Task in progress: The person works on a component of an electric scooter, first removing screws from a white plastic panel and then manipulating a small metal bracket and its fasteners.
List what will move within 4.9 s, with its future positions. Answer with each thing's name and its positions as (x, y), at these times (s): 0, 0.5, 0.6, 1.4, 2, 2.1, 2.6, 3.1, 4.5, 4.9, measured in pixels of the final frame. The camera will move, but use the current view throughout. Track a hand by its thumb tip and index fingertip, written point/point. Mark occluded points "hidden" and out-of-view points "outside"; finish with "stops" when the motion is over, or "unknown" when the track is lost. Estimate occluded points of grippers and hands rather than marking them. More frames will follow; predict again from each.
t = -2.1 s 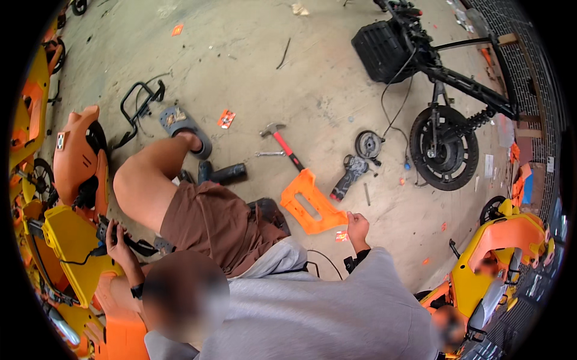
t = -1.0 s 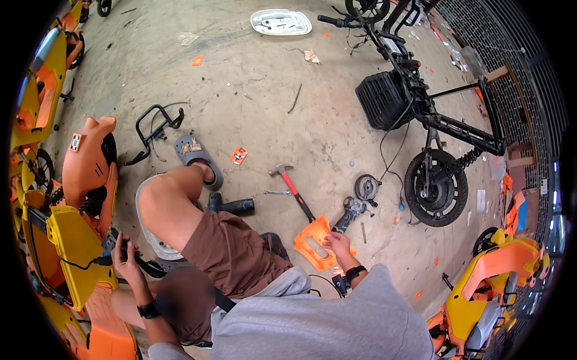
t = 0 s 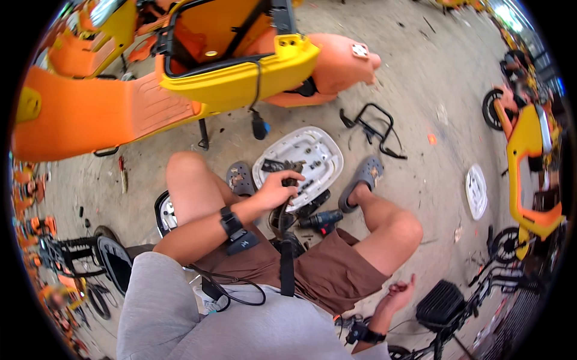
dark metal bracket: (287, 180) (298, 174) (307, 172) (400, 249) hidden hidden hidden hidden hidden hidden
left hand: (297, 191)/(303, 181) (308, 185)/(314, 174) (314, 192)/(323, 178) (247, 73)/(239, 62) (244, 71)/(234, 63) (252, 70)/(239, 65) (256, 70)/(244, 73) (243, 72)/(232, 68) (184, 79)/(182, 79) (179, 76)/(179, 78)
right hand: (409, 284)/(413, 276) (304, 221)/(313, 203) (292, 218)/(296, 208) (393, 251)/(388, 254) (373, 259)/(371, 261) (371, 262)/(369, 262) (420, 232)/(419, 226) (328, 112)/(320, 105) (341, 132)/(333, 124) (327, 127)/(318, 124)

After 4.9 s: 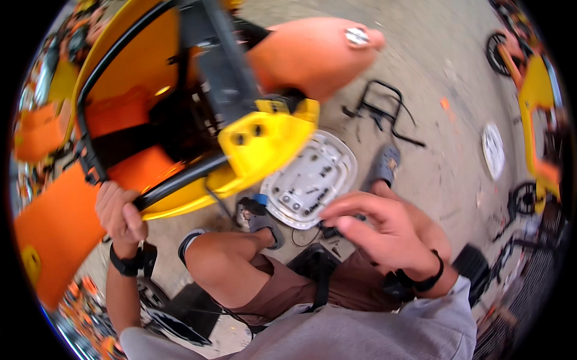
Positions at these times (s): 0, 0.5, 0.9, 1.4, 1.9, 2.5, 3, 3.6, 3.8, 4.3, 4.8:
blue cordless drill: (345, 221) (345, 221) (345, 221) (345, 221) (360, 216) (456, 268) (445, 343) (346, 214) (322, 189) (306, 162) (307, 161)
left hand: (132, 201)/(134, 195) (122, 173)/(127, 172) (111, 140)/(115, 140) (111, 136)/(108, 118) (137, 152)/(130, 140) (145, 159)/(146, 153) (149, 148)/(150, 145) (155, 143)/(156, 147) (165, 127)/(167, 141) (121, 154)/(121, 164) (80, 179)/(85, 171)
right hand: (343, 222)/(329, 214) (452, 200)/(444, 181) (431, 276)/(428, 271) (364, 254)/(372, 248) (354, 235)/(357, 229) (439, 282)/(452, 278) (436, 337)/(462, 310) (335, 214)/(328, 195) (323, 176)/(315, 171) (310, 158)/(305, 153) (310, 155)/(305, 153)

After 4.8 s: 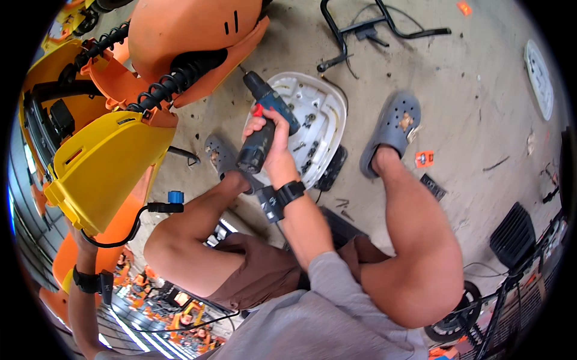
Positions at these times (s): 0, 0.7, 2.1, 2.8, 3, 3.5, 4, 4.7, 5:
blue cordless drill: (266, 117) (266, 120) (273, 136) (310, 150) (323, 146) (352, 111) hidden (385, 209) (382, 205)
thin silver metal wrench: (253, 279) (253, 279) (253, 279) (253, 279) (253, 279) (249, 262) hidden hidden hidden
left hand: (77, 213)/(81, 204) (77, 213)/(69, 204) (76, 169)/(86, 175) (70, 203)/(78, 198) (108, 260)/(105, 247) (248, 257)/(246, 255) (268, 262)/(252, 255) (226, 261)/(225, 259) (219, 256)/(218, 254)
right hand: (267, 110)/(259, 109) (268, 108)/(262, 112) (267, 121)/(266, 124) (311, 152)/(325, 136) (322, 141)/(336, 131) (332, 84)/(339, 90) unknown

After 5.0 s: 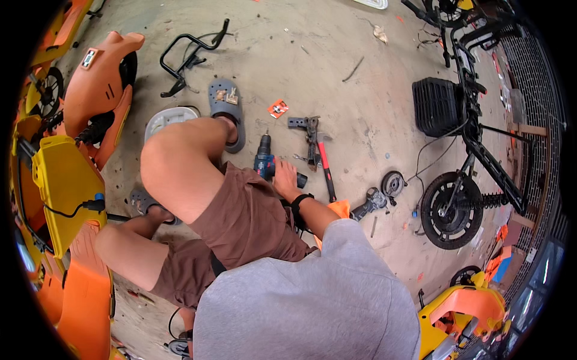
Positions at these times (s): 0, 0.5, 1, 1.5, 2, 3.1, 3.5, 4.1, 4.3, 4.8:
small metal screwdriver bit: hidden hidden hidden hidden hidden (167, 161) (121, 206) (105, 212) (113, 229) (113, 231)
left hand: (185, 299)/(185, 298) (179, 298)/(178, 297) (175, 292)/(174, 290) (163, 300)/(165, 299) (108, 270)/(111, 263) (168, 162)/(166, 159) (116, 212)/(117, 205) (109, 223)/(104, 217) (116, 238)/(115, 242) (114, 242)/(111, 248)
right hand: (276, 176)/(277, 157) (328, 192)/(330, 190) (329, 215)/(329, 212) (337, 197)/(337, 195) (299, 83)/(304, 83) (285, 99)/(284, 100) (144, 193)/(154, 183) (107, 214)/(115, 211) (106, 225)/(122, 228) (108, 226)/(130, 234)

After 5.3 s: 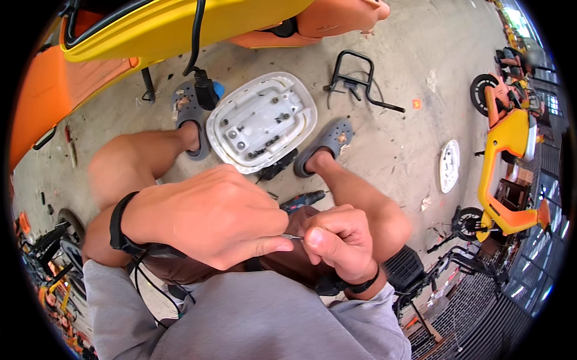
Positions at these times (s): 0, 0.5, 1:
small metal screwdriver bit: (293, 237) (281, 221) (270, 206)
left hand: (282, 248)/(248, 231) (246, 205)/(215, 200) (257, 215)/(232, 204)
right hand: (311, 233)/(318, 258) (399, 184)/(378, 204) (284, 232)/(282, 200)

